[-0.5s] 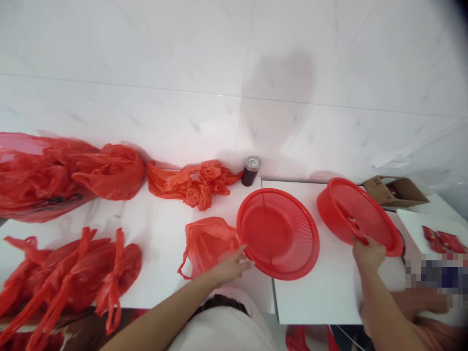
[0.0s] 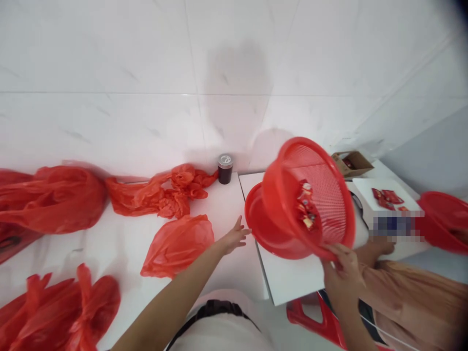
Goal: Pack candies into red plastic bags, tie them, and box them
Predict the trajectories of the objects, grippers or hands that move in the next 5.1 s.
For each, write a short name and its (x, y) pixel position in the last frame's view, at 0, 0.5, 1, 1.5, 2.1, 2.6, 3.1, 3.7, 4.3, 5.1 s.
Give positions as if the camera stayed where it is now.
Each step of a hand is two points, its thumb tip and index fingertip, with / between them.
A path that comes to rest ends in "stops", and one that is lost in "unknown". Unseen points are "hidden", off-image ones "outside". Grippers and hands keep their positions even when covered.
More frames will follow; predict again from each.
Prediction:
red plastic bag: (178, 246) (178, 246) (178, 246) (129, 310) (139, 303) (142, 306) (139, 283) (128, 295) (129, 296) (137, 289)
red plastic basket: (269, 224) (294, 219) stops
red plastic basket: (309, 198) (241, 259) (252, 239) stops
large red candy packet: hidden (246, 247) (246, 247) (255, 239) (212, 258) (188, 265) (193, 252) (200, 256) (183, 249) (183, 249)
small round candy: (306, 187) (306, 187) (306, 187) (306, 187) (306, 187) (306, 187) (306, 187) (306, 187) (306, 187) (245, 231)
left hand: (251, 229)/(244, 217) (185, 285)/(182, 275) (158, 279)/(154, 279) (125, 300)/(122, 289) (136, 311)/(132, 309) (137, 306)/(131, 294) (142, 304)/(127, 286) (155, 298)/(140, 276) (153, 299)/(136, 279) (155, 296)/(137, 278)
right hand: (326, 256)/(322, 247) (279, 307)/(268, 300) (257, 270)/(258, 250) (259, 232)/(259, 224) (223, 249)/(224, 243) (198, 266)/(189, 252) (201, 250)/(189, 230) (205, 235)/(193, 246) (187, 252)/(189, 240) (243, 225)/(241, 222)

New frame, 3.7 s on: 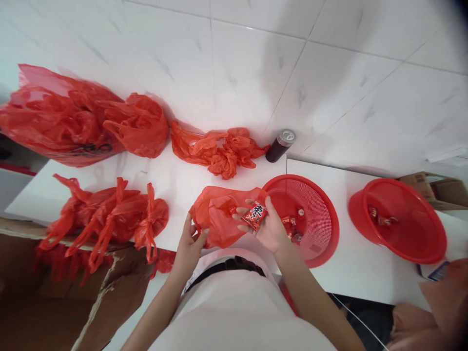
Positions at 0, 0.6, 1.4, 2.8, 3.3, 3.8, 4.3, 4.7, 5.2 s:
large red candy packet: (255, 214) (230, 202) stops
small round candy: (301, 212) (301, 212) (287, 210) (223, 210) stops
small red wrapped candy: (286, 220) (286, 220) (286, 220) (279, 214) (245, 210) (213, 206) stops
orange-red wrapped candy: (293, 221) (293, 221) (293, 221) hidden hidden (275, 222) (268, 216) (259, 206) (216, 211)
right hand: (265, 197)/(247, 203) (243, 205)/(240, 197) (287, 204)/(283, 202) (282, 209)/(278, 202) (256, 208)/(255, 199) (276, 223)/(272, 221) (266, 213)/(264, 211) (262, 207)/(258, 201) (278, 224)/(280, 217)

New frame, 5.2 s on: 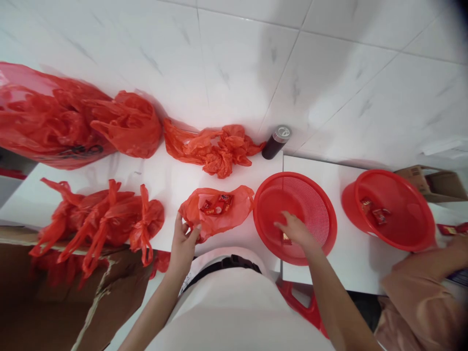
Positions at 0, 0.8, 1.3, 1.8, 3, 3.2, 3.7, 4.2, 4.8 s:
red plastic bag: (215, 212) (217, 213) (215, 212) (212, 213) (211, 214) (211, 216) (194, 220) (205, 240) (207, 228)
red and gold wrapped candy: (287, 238) (281, 234) (245, 216) (202, 209) (202, 209) (202, 209) hidden hidden hidden
dark wrapped candy: (299, 235) (299, 235) (299, 235) (296, 233) (204, 217) (204, 217) hidden hidden hidden
left hand: (202, 224)/(183, 206) (206, 226)/(188, 207) (204, 225)/(185, 206) (200, 225)/(181, 208) (199, 228)/(181, 210) (193, 233)/(184, 219) (137, 233)/(141, 234) (168, 237)/(171, 232) (175, 240)/(175, 238)
right hand: (275, 222)/(276, 215) (274, 227)/(275, 224) (247, 212)/(242, 205) (283, 222)/(285, 216) (248, 208)/(243, 199) (248, 207)/(250, 194) (258, 202)/(258, 195) (232, 221)/(229, 214) (188, 250)/(168, 236)

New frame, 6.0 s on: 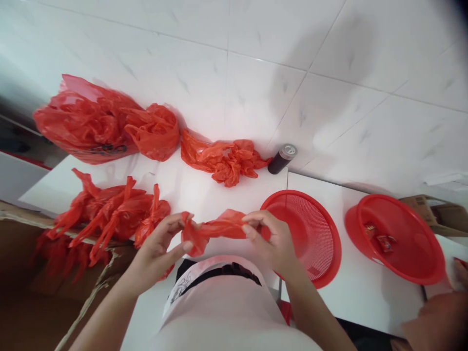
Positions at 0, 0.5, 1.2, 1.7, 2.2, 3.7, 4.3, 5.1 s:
red plastic bag: (216, 229) (219, 245) (218, 241) (215, 229) (214, 245) (208, 234) (215, 231) (59, 275)
left hand: (192, 244)/(191, 220) (220, 231)/(224, 243) (209, 233)/(218, 230) (190, 239)/(199, 242) (205, 237)/(215, 228) (181, 246)/(180, 240) (210, 231)/(209, 218) (24, 282)/(49, 274)
right hand: (246, 228)/(242, 223) (228, 237)/(222, 228) (220, 228)/(211, 226) (257, 205)/(260, 217) (225, 240)/(235, 236) (236, 228)/(241, 223) (247, 248)/(250, 241) (166, 253)/(171, 254)

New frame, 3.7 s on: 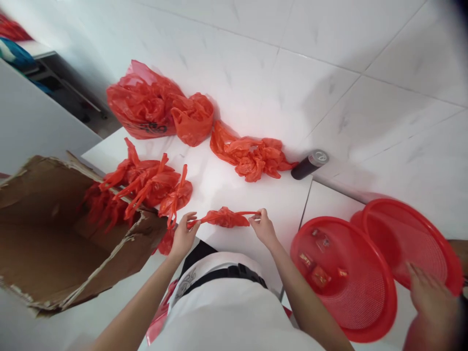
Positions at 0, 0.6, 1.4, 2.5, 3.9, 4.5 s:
red plastic bag: (224, 217) (230, 217) (110, 214) (120, 217) hidden hidden
tied red plastic bag: (126, 170) (126, 170) (126, 170) (126, 170) (82, 201) (131, 216)
left hand: (200, 221)/(198, 216) (226, 216)/(227, 203) (87, 211)/(102, 212) (123, 211)/(122, 212) (60, 202)/(72, 201) (131, 209)/(132, 209)
right hand: (251, 219)/(256, 215) (258, 241)/(262, 236) (185, 224)/(189, 226) (133, 227)/(137, 225) stops

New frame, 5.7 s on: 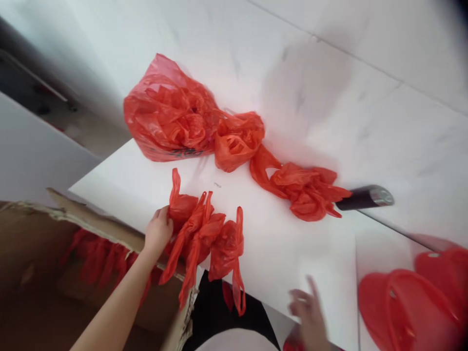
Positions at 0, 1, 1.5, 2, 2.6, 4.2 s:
tied red plastic bag: (179, 210) (164, 277) hidden hidden hidden hidden
tied red plastic bag: (195, 226) (195, 226) (195, 226) (195, 226) (178, 221) (156, 271)
left hand: (169, 219)/(171, 207) (157, 282)/(161, 269) unknown
right hand: (277, 293)/(279, 271) (193, 312)/(189, 295) (194, 315)/(187, 297) (192, 314)/(187, 297) stops

